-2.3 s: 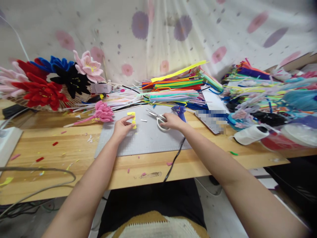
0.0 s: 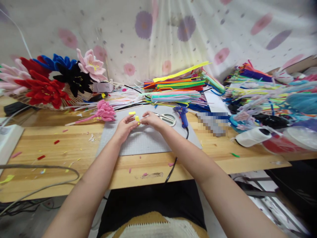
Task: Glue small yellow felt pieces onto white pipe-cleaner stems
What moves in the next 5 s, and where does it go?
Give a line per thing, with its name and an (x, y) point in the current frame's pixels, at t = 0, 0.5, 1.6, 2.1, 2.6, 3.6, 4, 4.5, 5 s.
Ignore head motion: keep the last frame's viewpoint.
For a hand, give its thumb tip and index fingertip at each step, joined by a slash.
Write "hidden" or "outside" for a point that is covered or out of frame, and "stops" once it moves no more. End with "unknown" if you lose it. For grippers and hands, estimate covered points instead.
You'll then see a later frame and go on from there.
bunch of yellow felt pieces: (137, 120) (134, 121) (133, 114) stops
short white pipe-cleaner stem: hidden hidden hidden hidden (134, 106) (144, 121) (144, 122) (143, 121) (143, 120)
left hand: (139, 121)/(135, 115) (135, 122)/(127, 115) (132, 116)/(137, 104) (131, 114)/(136, 102) (134, 112)/(135, 102) (141, 122)/(141, 114) (141, 122)/(141, 115) (142, 122)/(140, 113) (142, 120)/(139, 113)
right hand: (140, 123)/(143, 117) (146, 121)/(149, 118) (150, 119)/(151, 119) (149, 119)/(151, 119) (152, 120)/(152, 116) (148, 121)/(146, 116) (149, 121)/(146, 115) (146, 122)/(144, 116) (145, 121)/(143, 116)

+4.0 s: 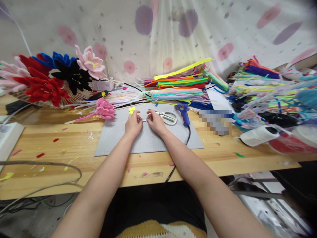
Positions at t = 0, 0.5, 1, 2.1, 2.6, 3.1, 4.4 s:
blue hot glue gun: (184, 111) (184, 111) (184, 111) (184, 111) (184, 111) (188, 106) (155, 118)
short white pipe-cleaner stem: (144, 120) (143, 120) (143, 118) (145, 117) (134, 120) (136, 122) (138, 121)
left hand: (141, 121)/(141, 113) (142, 120)/(140, 112) (142, 118)/(139, 111) (145, 116)/(145, 116) (134, 116)/(132, 117) (137, 120)/(133, 116) (137, 122)/(132, 117)
right hand: (149, 120)/(146, 114) (146, 121)/(144, 115) (146, 119)/(143, 114) (144, 117)/(149, 114) (174, 122)/(181, 124) (179, 107)/(180, 110) (150, 123)/(152, 123)

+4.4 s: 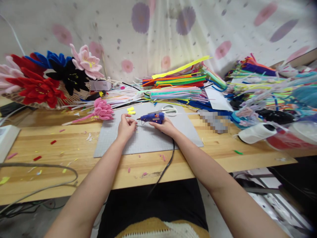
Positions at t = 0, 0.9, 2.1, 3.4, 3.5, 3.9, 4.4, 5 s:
blue hot glue gun: (155, 118) (155, 118) (166, 102) (172, 111) stops
short white pipe-cleaner stem: (137, 121) (138, 121) (135, 121) (129, 118) stops
left hand: (136, 122)/(131, 117) (136, 122)/(131, 117) (134, 120)/(129, 116) (129, 117)/(122, 115) stops
right hand: (150, 123)/(151, 123) (149, 123)/(149, 119) (161, 104)/(160, 108) (171, 127)/(178, 128) (163, 121)/(168, 124) (135, 112)/(137, 112) (135, 110)/(136, 111) (136, 111)/(137, 108)

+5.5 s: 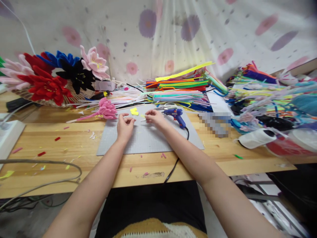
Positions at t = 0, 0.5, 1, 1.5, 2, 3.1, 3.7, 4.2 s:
short white pipe-cleaner stem: (135, 120) (140, 122) stops
left hand: (134, 119)/(129, 115) (138, 122)/(134, 115) (138, 122)/(133, 114) (136, 119)/(132, 115) (140, 122)/(138, 117) (137, 119)/(134, 115) (140, 121)/(134, 116) (139, 121)/(133, 116)
right hand: (145, 116)/(146, 114) (143, 121)/(143, 120) (142, 121)/(143, 120) (143, 121)/(143, 118) (143, 124)/(142, 119) (140, 122)/(144, 117) stops

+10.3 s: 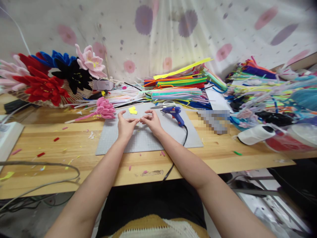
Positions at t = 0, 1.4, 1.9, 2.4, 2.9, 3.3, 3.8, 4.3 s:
left hand: (140, 119)/(127, 111) (143, 117)/(134, 112) (144, 118)/(133, 114) (141, 118)/(134, 114) (141, 115)/(136, 114) (142, 117)/(134, 114) stops

